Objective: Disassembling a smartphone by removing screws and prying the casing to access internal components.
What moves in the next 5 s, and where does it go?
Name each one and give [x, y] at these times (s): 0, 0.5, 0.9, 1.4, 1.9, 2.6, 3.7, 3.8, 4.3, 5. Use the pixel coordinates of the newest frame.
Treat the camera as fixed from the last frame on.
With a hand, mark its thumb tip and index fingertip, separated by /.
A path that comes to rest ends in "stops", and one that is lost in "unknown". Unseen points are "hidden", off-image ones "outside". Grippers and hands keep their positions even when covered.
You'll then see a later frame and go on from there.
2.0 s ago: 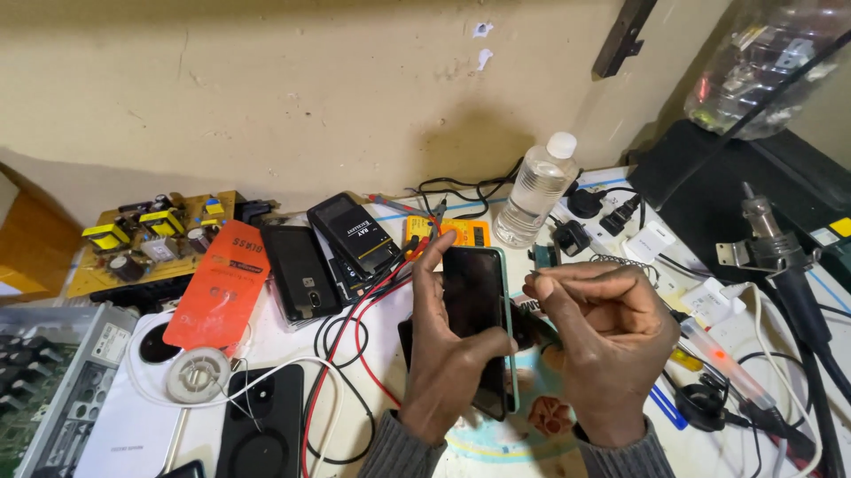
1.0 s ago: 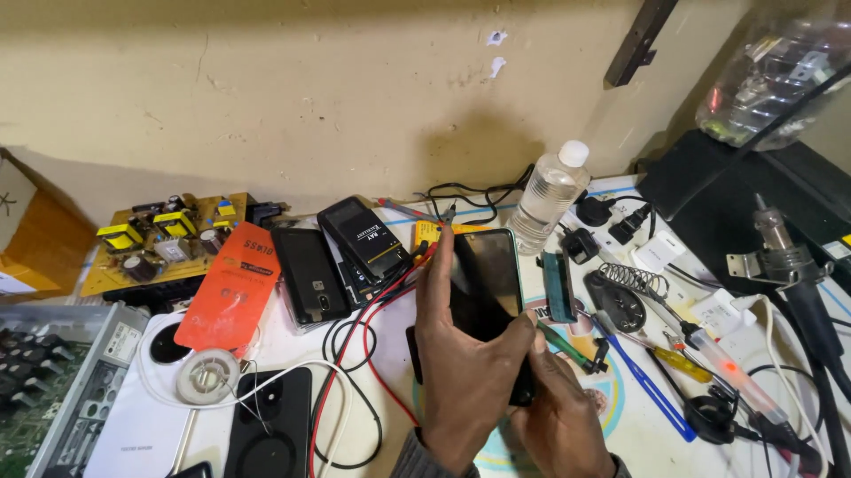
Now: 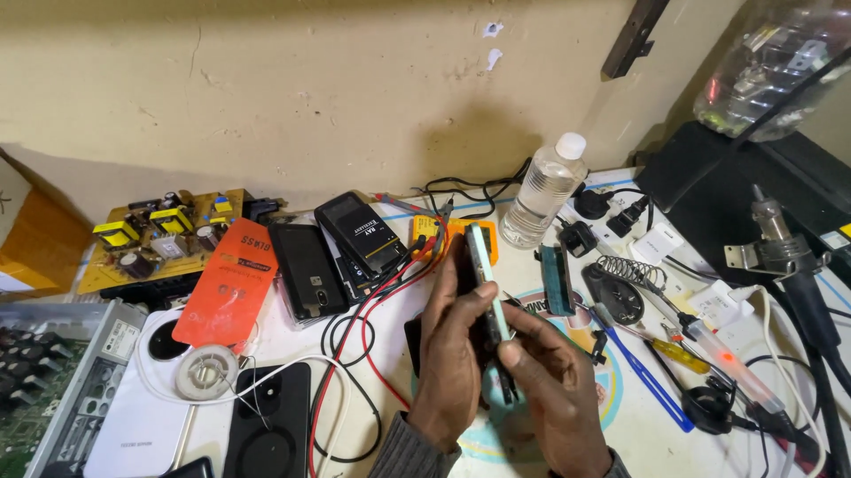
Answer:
green-framed smartphone with exposed battery: [491, 312] [489, 316] [496, 317] [498, 317] [502, 319] [515, 362] [519, 370] [520, 370] [515, 379] [513, 386]
left hand: [488, 287]/[472, 233] [447, 279]/[505, 265] [447, 281]/[510, 268] [451, 281]/[516, 269] [454, 280]/[494, 264] [489, 302]/[522, 304] [528, 317]/[551, 337] [529, 316]/[540, 340] [523, 320]/[555, 317] [531, 375]/[544, 303]
right hand: [508, 349]/[502, 309] [481, 350]/[515, 302] [483, 353]/[528, 303] [483, 355]/[535, 302] [489, 359]/[541, 304] [552, 338]/[582, 278] [546, 338]/[567, 295] [547, 339]/[568, 299] [543, 348]/[564, 309] [550, 355]/[554, 308]

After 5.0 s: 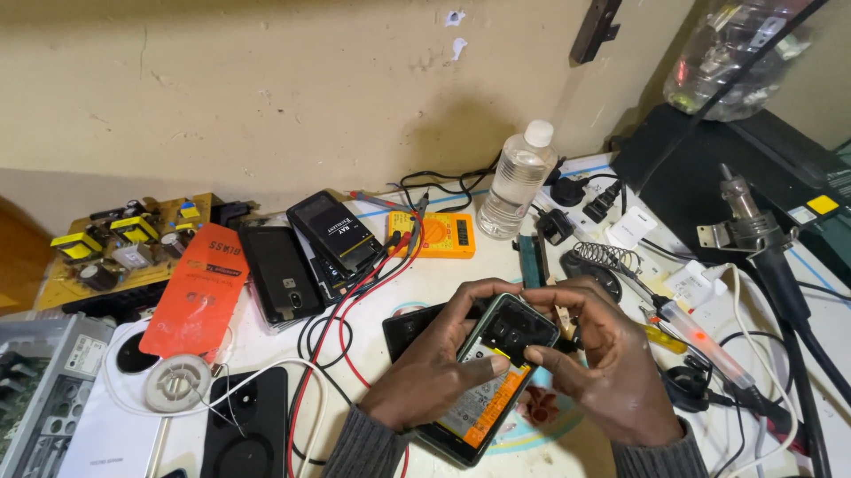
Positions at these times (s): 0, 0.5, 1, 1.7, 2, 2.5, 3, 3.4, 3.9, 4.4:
green-framed smartphone with exposed battery: [488, 378] [485, 373] [472, 375] [448, 385] [454, 394] [455, 379] [483, 377] [482, 377] [488, 387] [495, 388]
thin metal pry blade: hidden [572, 299] [572, 311] [566, 367] [543, 361] [561, 320] [577, 316] [579, 323] [577, 323] [565, 311]
left hand: [504, 367]/[516, 294] [502, 358]/[502, 279] [481, 361]/[487, 277] [445, 395]/[477, 317] [456, 403]/[491, 325] [465, 368]/[478, 282] [493, 357]/[502, 278] [496, 358]/[500, 278] [498, 371]/[497, 297] [505, 370]/[504, 293]
right hand: [524, 345]/[527, 298] [582, 306]/[608, 273] [579, 315]/[587, 318] [562, 376]/[584, 381] [538, 368]/[556, 368] [560, 325]/[582, 335] [579, 318]/[585, 327] [584, 322]/[607, 342] [572, 329]/[571, 329] [569, 323]/[585, 328]

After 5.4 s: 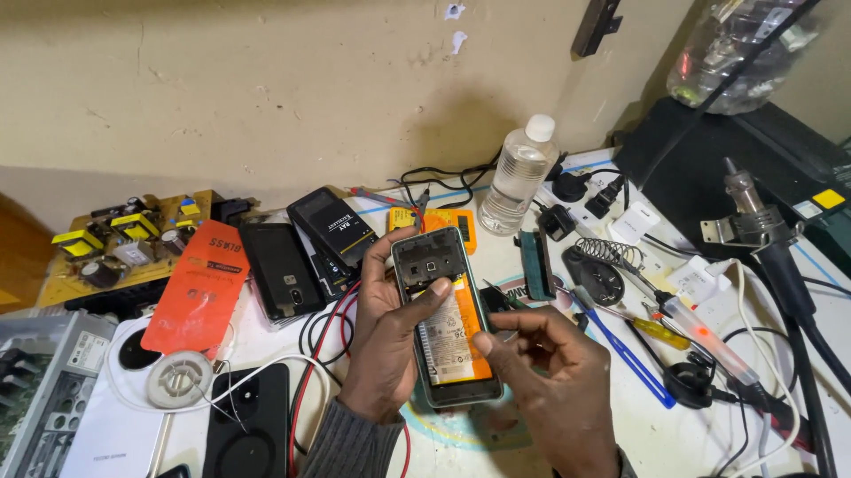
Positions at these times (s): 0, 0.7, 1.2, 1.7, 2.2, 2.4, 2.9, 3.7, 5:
green-framed smartphone with exposed battery: [447, 317] [444, 322] [444, 328] [453, 327] [464, 323] [470, 315] [485, 313] [480, 310] [459, 326]
thin metal pry blade: hidden hidden hidden [478, 299] [492, 297] [495, 300] [503, 302] hidden [488, 295]
left hand: [449, 286]/[412, 233] [454, 289]/[420, 244] [448, 292]/[416, 247] [473, 302]/[418, 254] [477, 311]/[452, 259] [483, 317]/[460, 262] [485, 315]/[480, 263] [487, 308]/[473, 273] [436, 267]/[416, 241]
right hand: [481, 339]/[490, 322] [489, 340]/[489, 307] [490, 336]/[481, 301] [495, 330]/[485, 300] [500, 316]/[513, 314] [503, 316]/[518, 322] [508, 314]/[518, 320] [491, 315]/[495, 323] [507, 318]/[494, 300]

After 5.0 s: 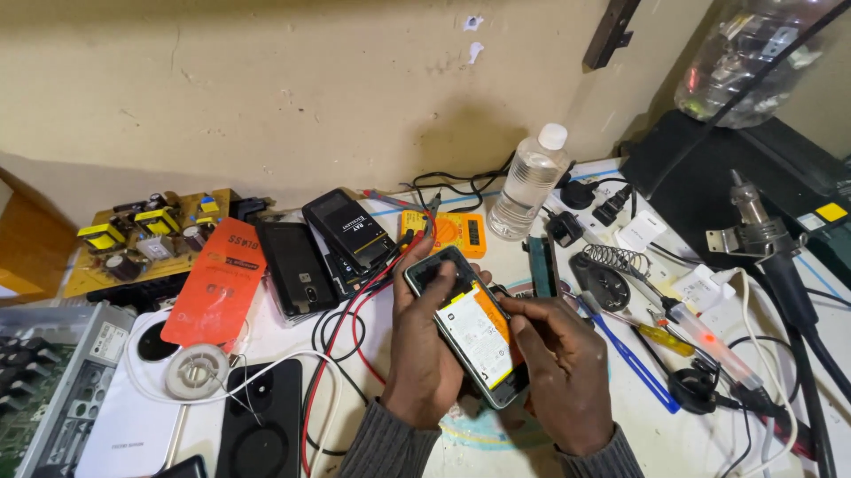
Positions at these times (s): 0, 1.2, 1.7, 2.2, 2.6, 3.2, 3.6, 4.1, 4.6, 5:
green-framed smartphone with exposed battery: [472, 327] [488, 318] [481, 323] [490, 353] [494, 365] [494, 374] [495, 374] [486, 367] [486, 372] [493, 381]
thin metal pry blade: [501, 297] hidden hidden [544, 301] [568, 302] [574, 315] [572, 318] [589, 320] [574, 331] [580, 333]
left hand: [451, 268]/[431, 243] [463, 273]/[450, 235] [434, 272]/[450, 244] [508, 329]/[475, 253] [507, 335]/[487, 271] [499, 349]/[487, 280] [498, 354]/[485, 284] [498, 356]/[493, 293] [497, 365]/[500, 311] [508, 375]/[507, 319]
right hand: [520, 320]/[506, 302] [507, 321]/[488, 308] [469, 343]/[493, 298] [552, 309]/[556, 299] [575, 299]/[586, 292] [575, 318]/[603, 335] [572, 318]/[589, 336] [591, 321]/[614, 338] [569, 339]/[589, 338] [574, 340]/[604, 339]

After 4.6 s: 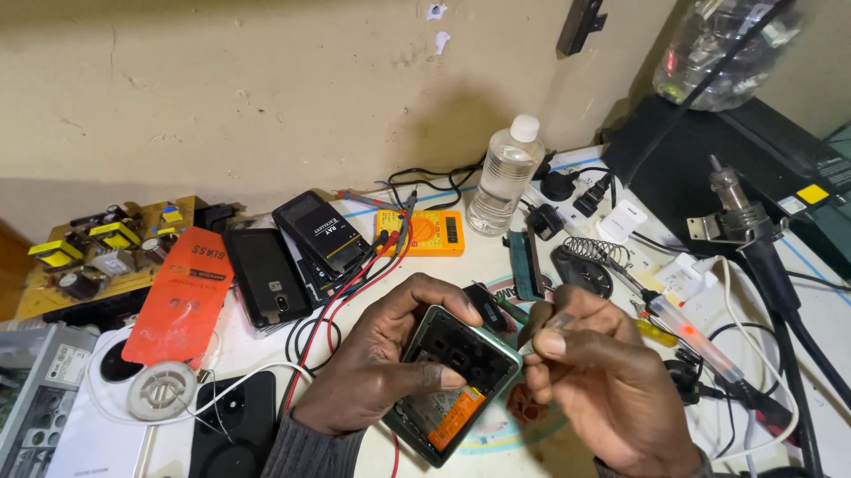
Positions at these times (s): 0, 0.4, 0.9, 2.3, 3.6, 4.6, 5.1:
green-framed smartphone with exposed battery: [451, 385] [460, 393] [465, 393] [467, 390] [476, 398] [443, 378] [446, 382]
thin metal pry blade: [547, 333] [551, 336] [552, 322] hidden [540, 318] [492, 366] [493, 357]
left hand: [461, 377]/[466, 318] [474, 387]/[474, 326] [468, 378]/[465, 305] [478, 366]/[467, 300] [484, 376]/[477, 309] [429, 343]/[411, 276] [437, 346]/[416, 282]
right hand: [542, 342]/[563, 340] [545, 345]/[576, 342] [554, 329]/[587, 335] [521, 326]/[537, 367] [533, 324]/[551, 331] [484, 368]/[514, 378] [482, 360]/[511, 377]

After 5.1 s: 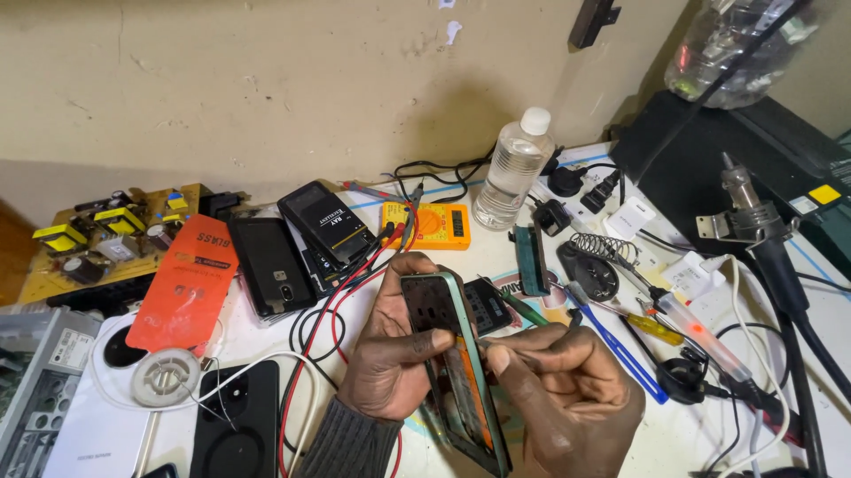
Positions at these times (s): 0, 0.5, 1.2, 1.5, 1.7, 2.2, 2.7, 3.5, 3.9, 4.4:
thin metal pry blade: [504, 349] [507, 341] [499, 358] [498, 361] [497, 361] [506, 348] [506, 340] [532, 322] [526, 322] [524, 323]
left hand: [448, 337]/[427, 272] [450, 341]/[438, 277] [439, 334]/[419, 270] [436, 334]/[416, 270] [436, 334]/[417, 270] [441, 335]/[422, 272] [446, 338]/[427, 275] [474, 336]/[462, 275] [498, 339]/[469, 284] [499, 338]/[465, 283]
right hand: [494, 352]/[522, 370] [501, 342]/[526, 358] [490, 361]/[526, 369] [483, 359]/[515, 378] [484, 361]/[515, 379] [493, 355]/[531, 368] [496, 346]/[523, 359] [525, 321]/[557, 340] [513, 318]/[541, 339] [517, 324]/[538, 342]

